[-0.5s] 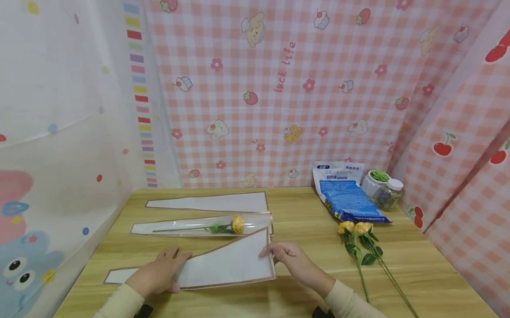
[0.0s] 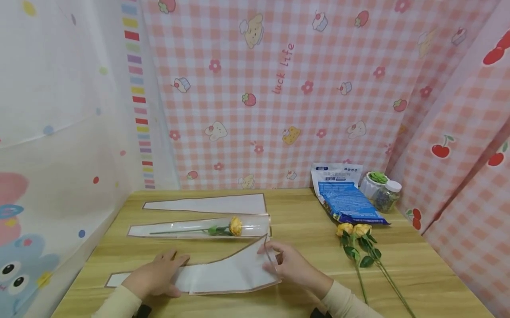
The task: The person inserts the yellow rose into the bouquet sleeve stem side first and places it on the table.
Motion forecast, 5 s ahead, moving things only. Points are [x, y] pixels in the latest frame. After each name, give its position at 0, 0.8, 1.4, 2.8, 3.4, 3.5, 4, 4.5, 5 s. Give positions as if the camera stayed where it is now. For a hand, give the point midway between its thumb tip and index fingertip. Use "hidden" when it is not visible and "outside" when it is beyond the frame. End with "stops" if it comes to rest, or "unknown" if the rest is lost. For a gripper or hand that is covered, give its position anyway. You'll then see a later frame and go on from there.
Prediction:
clear bouquet sleeve with white backing: [207, 276] [217, 269] [222, 267] [198, 260] [228, 259] [228, 258] [216, 256] [216, 254] [193, 266]
left hand: [188, 270] [225, 259] [232, 266] [253, 267] [236, 251] [232, 249] [215, 250] [203, 248] [260, 268]
right hand: [258, 257] [254, 254] [253, 256] [255, 254] [262, 246] [263, 244] [267, 248] [267, 247] [259, 251]

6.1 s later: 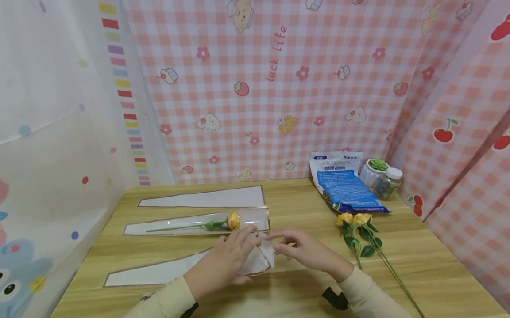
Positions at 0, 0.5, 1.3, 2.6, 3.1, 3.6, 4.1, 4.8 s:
yellow rose with stem: [375, 244] [375, 244] [375, 242] [394, 223] [383, 202] [362, 191] [340, 197] [292, 217]
right hand: [268, 237] [354, 220] [368, 238] [381, 209] [377, 185] [362, 180] [343, 187] [300, 203]

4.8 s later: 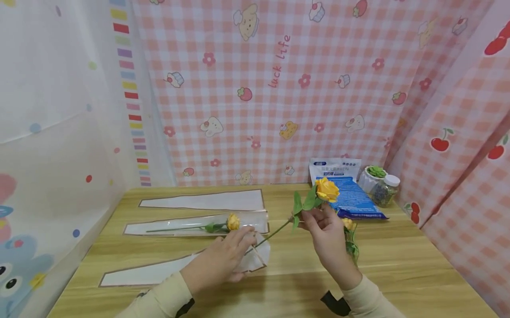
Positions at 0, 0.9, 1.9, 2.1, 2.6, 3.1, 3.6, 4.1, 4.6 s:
yellow rose with stem: [293, 219] [264, 237] [262, 236] [258, 239] [258, 239] [257, 240] [255, 242] [253, 244] [249, 246]
right hand: [300, 206] [276, 222] [281, 214] [277, 215] [283, 211] [281, 217] [278, 220] [274, 222] [272, 229]

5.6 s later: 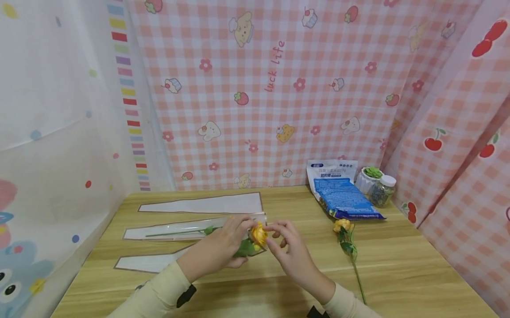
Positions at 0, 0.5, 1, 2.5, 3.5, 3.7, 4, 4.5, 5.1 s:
clear bouquet sleeve with white backing: [177, 259] [179, 256] [180, 255] [185, 256] [196, 261] stops
yellow rose with stem: [244, 247] [242, 249] [243, 247] [229, 261] [206, 262] stops
left hand: [252, 238] [252, 236] [253, 237] [238, 254] [202, 257] [200, 258] [199, 259] stops
right hand: [262, 230] [259, 231] [251, 236] [254, 250] [259, 258] [261, 258] [272, 247] [269, 204] [253, 202]

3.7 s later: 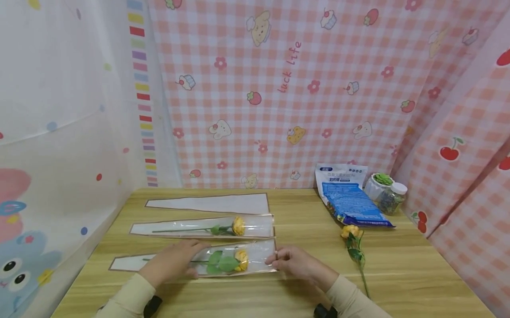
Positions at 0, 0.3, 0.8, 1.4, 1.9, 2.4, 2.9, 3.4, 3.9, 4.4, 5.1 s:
clear bouquet sleeve with white backing: [216, 204] [216, 204] [216, 204] [215, 201] [222, 200] [223, 202] [227, 202] [233, 205] [238, 195] [251, 184] [246, 213]
left hand: [206, 257] [205, 257] [204, 258] [202, 257] [203, 258] [203, 258] [203, 259] [204, 260] [203, 260] [209, 250] [235, 209]
right hand: [268, 261] [279, 250] [276, 205] [260, 203] [267, 198] [269, 189] [268, 199] [275, 192] [279, 192] [280, 186] [271, 207]

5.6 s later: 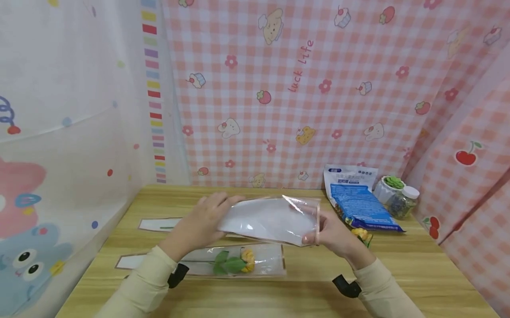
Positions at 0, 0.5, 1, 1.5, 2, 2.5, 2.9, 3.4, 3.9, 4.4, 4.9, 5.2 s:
clear bouquet sleeve with white backing: [249, 218] [244, 219] [257, 230] [254, 234] [250, 231] stops
yellow rose with stem: [366, 243] [366, 243] [366, 243] [366, 243] [366, 243] [366, 243] [376, 268] [386, 266] [393, 257] [401, 246] [397, 233] [397, 225]
left hand: [237, 213] [226, 215] [264, 228] stops
right hand: [291, 218] [297, 213] [277, 228] [278, 226] [339, 211] [363, 256] [361, 261] [370, 258] unknown

